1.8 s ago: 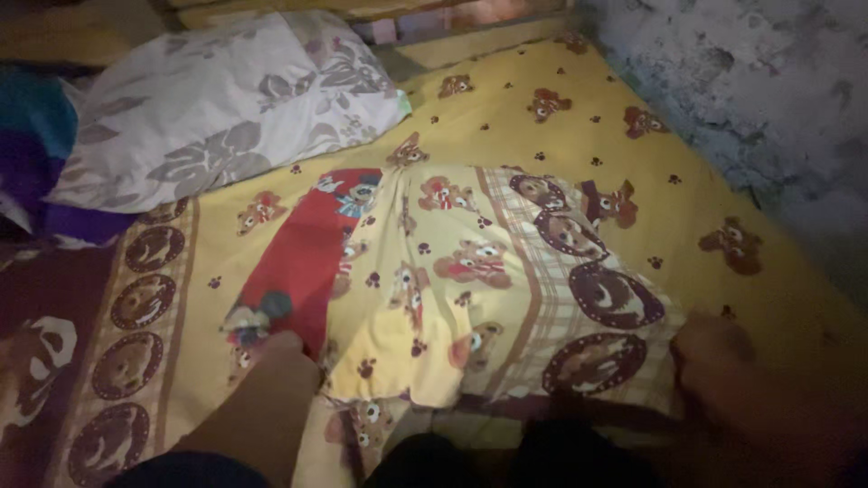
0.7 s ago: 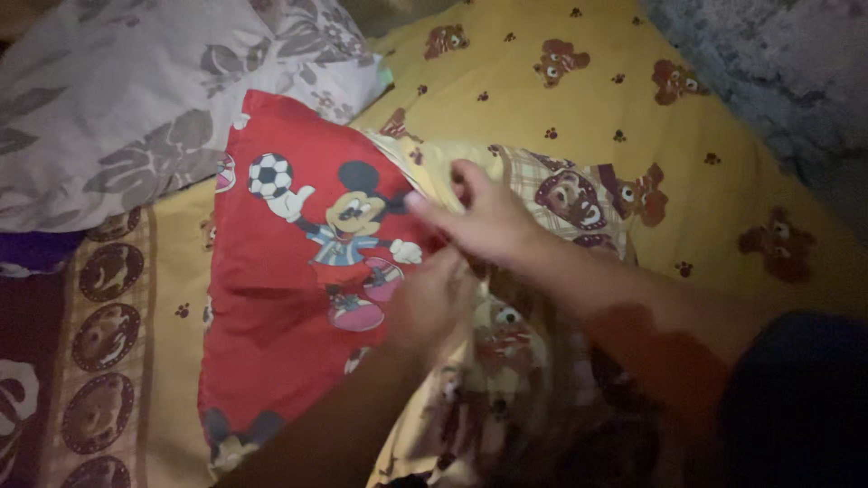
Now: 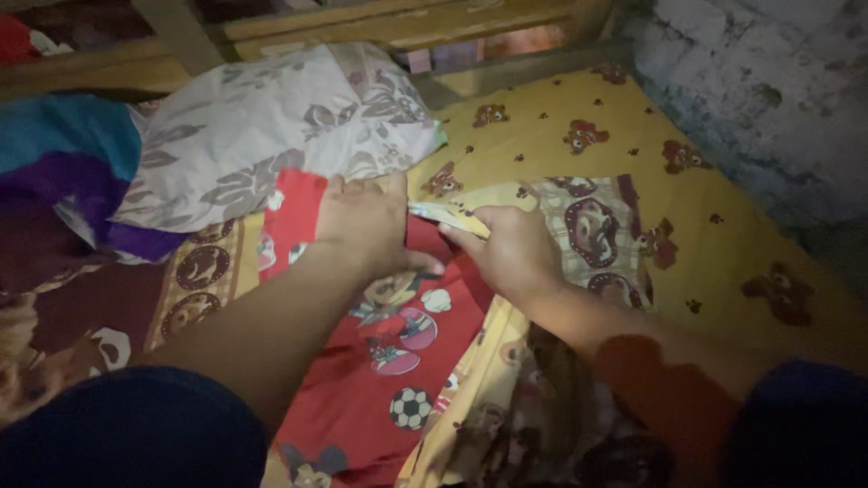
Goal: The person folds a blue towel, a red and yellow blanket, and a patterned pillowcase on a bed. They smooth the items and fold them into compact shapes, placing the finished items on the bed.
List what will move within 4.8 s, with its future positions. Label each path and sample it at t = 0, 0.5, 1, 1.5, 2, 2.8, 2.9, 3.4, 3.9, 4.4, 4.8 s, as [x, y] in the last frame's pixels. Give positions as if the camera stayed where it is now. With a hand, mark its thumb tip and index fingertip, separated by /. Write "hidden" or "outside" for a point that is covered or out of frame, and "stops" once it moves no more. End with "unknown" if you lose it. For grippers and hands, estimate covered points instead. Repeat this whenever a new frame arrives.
yellow teddy bear pillowcase: [556, 332] [557, 340] [613, 346] [585, 365] [596, 345] [545, 404] [537, 399] [527, 395] [476, 438] [248, 458] outside
red Mickey Mouse pillow: [373, 332] [376, 373] [443, 348] [453, 385] [456, 397] [385, 317] [372, 312] [383, 315] stops
left hand: [439, 272]/[395, 184] [469, 308]/[442, 246] [376, 276]/[322, 229] [561, 294]/[504, 203] [472, 278]/[416, 215] [347, 204]/[297, 142] [358, 230]/[313, 167] [442, 364]/[413, 378] [433, 373]/[461, 386] [168, 418]/[239, 366] outside/[129, 478]
right hand: [448, 229]/[476, 228] [512, 192]/[538, 193] [653, 198]/[659, 217] [607, 204]/[607, 220] [663, 228]/[669, 238] [551, 344]/[578, 303] [541, 375]/[568, 309] [540, 405]/[542, 366] outside/[445, 454] [307, 414]/[316, 372] [160, 443]/[133, 432]

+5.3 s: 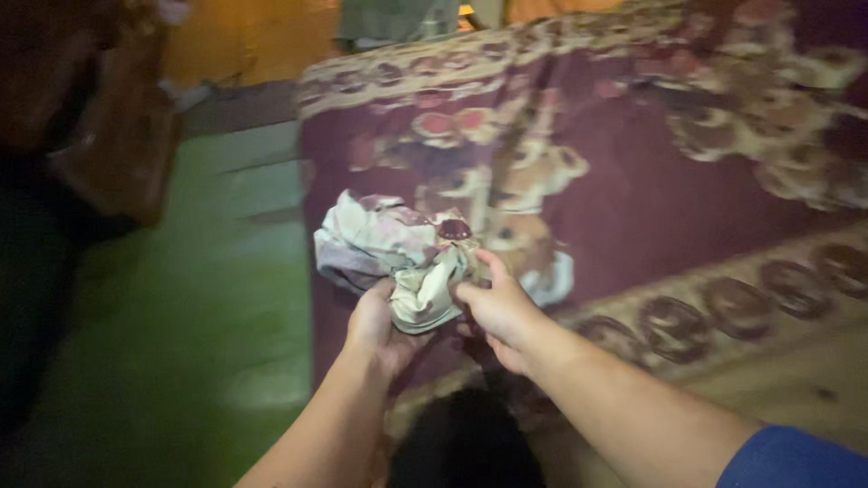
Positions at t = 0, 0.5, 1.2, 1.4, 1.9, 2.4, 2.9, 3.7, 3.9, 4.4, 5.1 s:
yellow teddy bear pillowcase: [400, 258] [345, 209] [269, 257] hidden hidden hidden hidden hidden hidden hidden hidden
white pillowcase with gray leaves: outside outside outside outside outside outside outside outside outside outside [755, 244]
left hand: [400, 279]/[428, 266] [351, 225]/[372, 217] [469, 185]/[472, 184] [515, 172]/[525, 175] [641, 295]/[652, 299] [675, 403]/[677, 410] [734, 370]/[708, 383] [760, 368]/[735, 341] [741, 358]/[717, 352] [763, 330]/[773, 338] [541, 195]/[533, 184]
right hand: [454, 287]/[467, 257] [406, 236]/[412, 205] [479, 201]/[474, 190] [524, 191]/[518, 180] [653, 306]/[647, 299] [701, 405]/[704, 399] [776, 421]/[780, 421] [838, 433]/[842, 437] [835, 436]/[828, 436] outside [751, 473]/outside

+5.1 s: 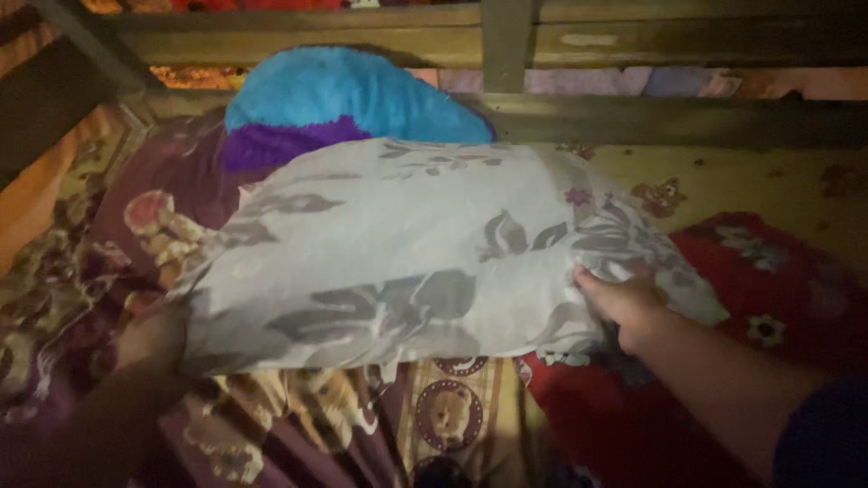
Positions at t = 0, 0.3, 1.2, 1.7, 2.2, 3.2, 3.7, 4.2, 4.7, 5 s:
white pillowcase with gray leaves: [427, 258] [381, 329] hidden hidden hidden outside [324, 385] [265, 443] [247, 420] [294, 303]
pale pink pillow with flowers: [570, 183] [541, 211] [497, 221] [550, 243] [553, 246] [569, 250] [561, 173] [521, 192] [508, 202] [518, 134]
left hand: [199, 315]/[176, 311] [213, 350]/[163, 350] [529, 307]/[492, 288] [556, 436]/[568, 367] [515, 388]/[535, 351] [581, 300]/[518, 264] [533, 199]/[508, 199] [496, 204]/[483, 218] [564, 286]/[504, 279] [602, 189]/[462, 58]
right hand: [574, 275]/[637, 273] [593, 318]/[633, 284] [556, 324]/[545, 323] [560, 289]/[542, 290] [552, 300]/[535, 297] [573, 327]/[551, 286] [612, 243]/[572, 230] [544, 263]/[516, 247] [605, 228]/[570, 213] [565, 172]/[513, 166]

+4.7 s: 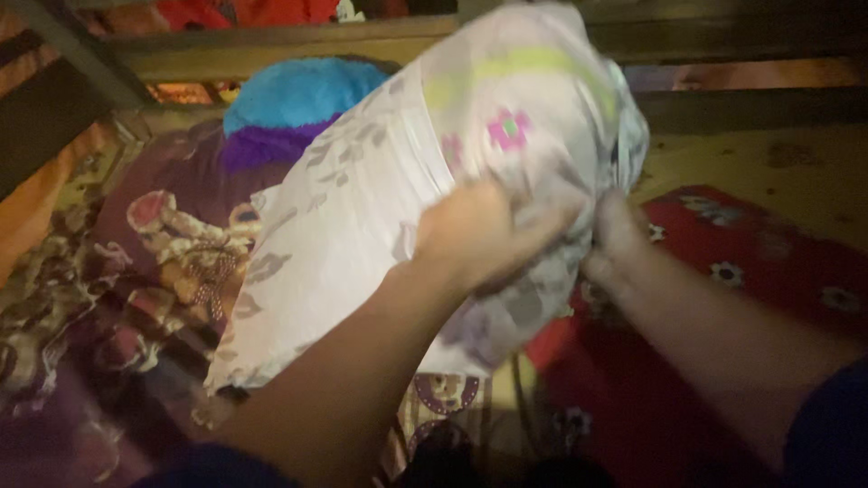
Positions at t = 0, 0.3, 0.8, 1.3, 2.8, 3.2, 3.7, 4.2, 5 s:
white pillowcase with gray leaves: [346, 237] [349, 221] [347, 241] [348, 247] [361, 259] [353, 253] [306, 259] [328, 266] [289, 222]
pale pink pillow with flowers: [509, 142] [510, 88] [489, 100] [497, 113] [549, 236] [552, 247] [545, 252] [554, 256] [565, 257]
left hand: [560, 204]/[511, 223] [580, 124]/[463, 43] [504, 143]/[498, 117] [496, 145]/[490, 108] [514, 372]/[497, 367] [426, 333]/[438, 348] [292, 268]/[303, 279] [324, 280]/[302, 321] [384, 287]/[352, 267]
right hand: [591, 187]/[561, 182] [551, 134]/[508, 136] [578, 175]/[546, 166] [512, 274]/[502, 252] [550, 373]/[530, 311] [532, 341]/[549, 298] [605, 233]/[623, 244] [519, 320]/[515, 261] [494, 259]/[497, 232]

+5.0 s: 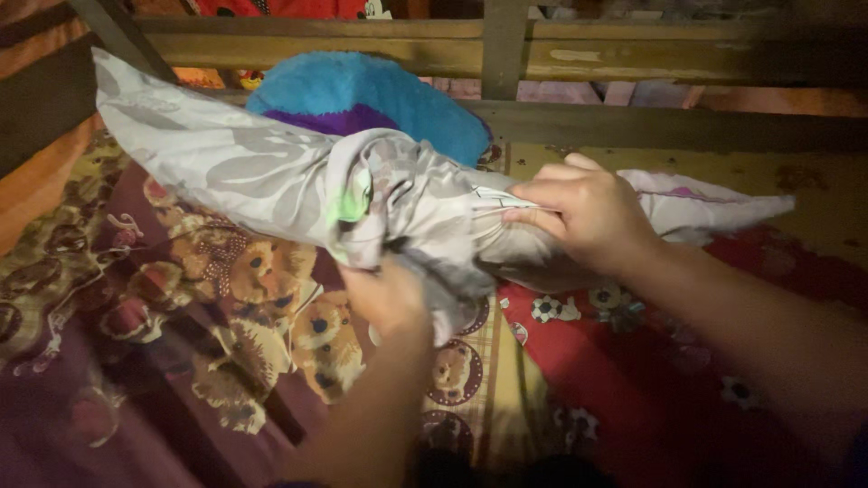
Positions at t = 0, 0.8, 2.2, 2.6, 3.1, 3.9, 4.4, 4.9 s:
white pillowcase with gray leaves: [292, 176] [415, 138] [422, 145] [410, 173] [351, 140] [351, 203] [323, 237] [326, 204]
pale pink pillow with flowers: [583, 224] [664, 189] [594, 277] [594, 268] [574, 210] [538, 218] [539, 219] [573, 184]
left hand: [389, 250]/[356, 228] [470, 147]/[448, 109] [494, 238]/[492, 237] [521, 258]/[509, 271] [478, 107]/[474, 52] [326, 111]/[312, 85] [232, 183]/[214, 156] [245, 95]/[245, 133]
right hand: [508, 223]/[513, 195] [550, 173]/[559, 145] [504, 249]/[500, 229] [526, 146]/[526, 142] [497, 107]/[483, 89] [504, 103]/[539, 126] [586, 90]/[600, 119] [353, 143]/[405, 106]

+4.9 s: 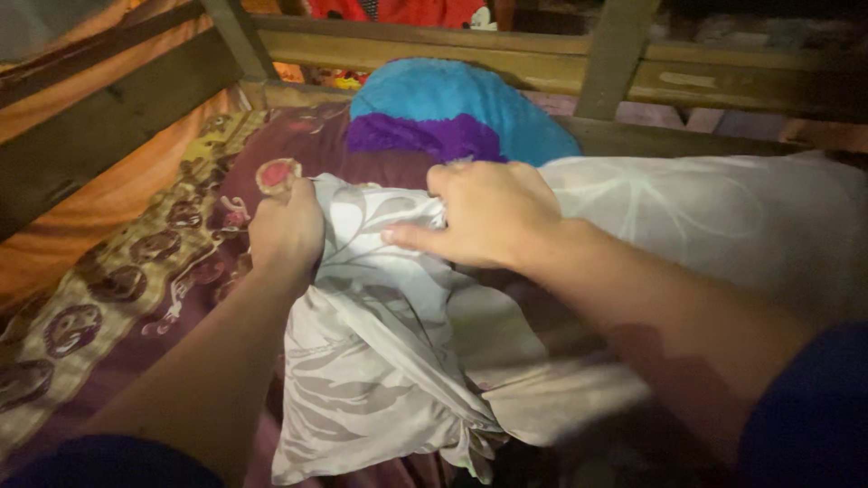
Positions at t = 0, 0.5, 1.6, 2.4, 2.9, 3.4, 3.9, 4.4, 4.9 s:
white pillowcase with gray leaves: [380, 339] [336, 334] [507, 461] [833, 280] stops
pale pink pillow with flowers: [624, 291] [586, 313] [631, 315] [607, 294] [704, 258] outside outside outside outside
left hand: [298, 176]/[295, 206] [261, 317]/[241, 317] [423, 322]/[394, 292] [428, 298]/[385, 315] [436, 242]/[470, 252] [645, 253]/[659, 248] [551, 207]/[559, 224] [691, 332]/[703, 373] [739, 237]/[667, 219]
right hand: [399, 236]/[449, 193] [471, 216]/[540, 213] [703, 193]/[717, 162] [826, 379]/[830, 400] outside outside outside outside outside

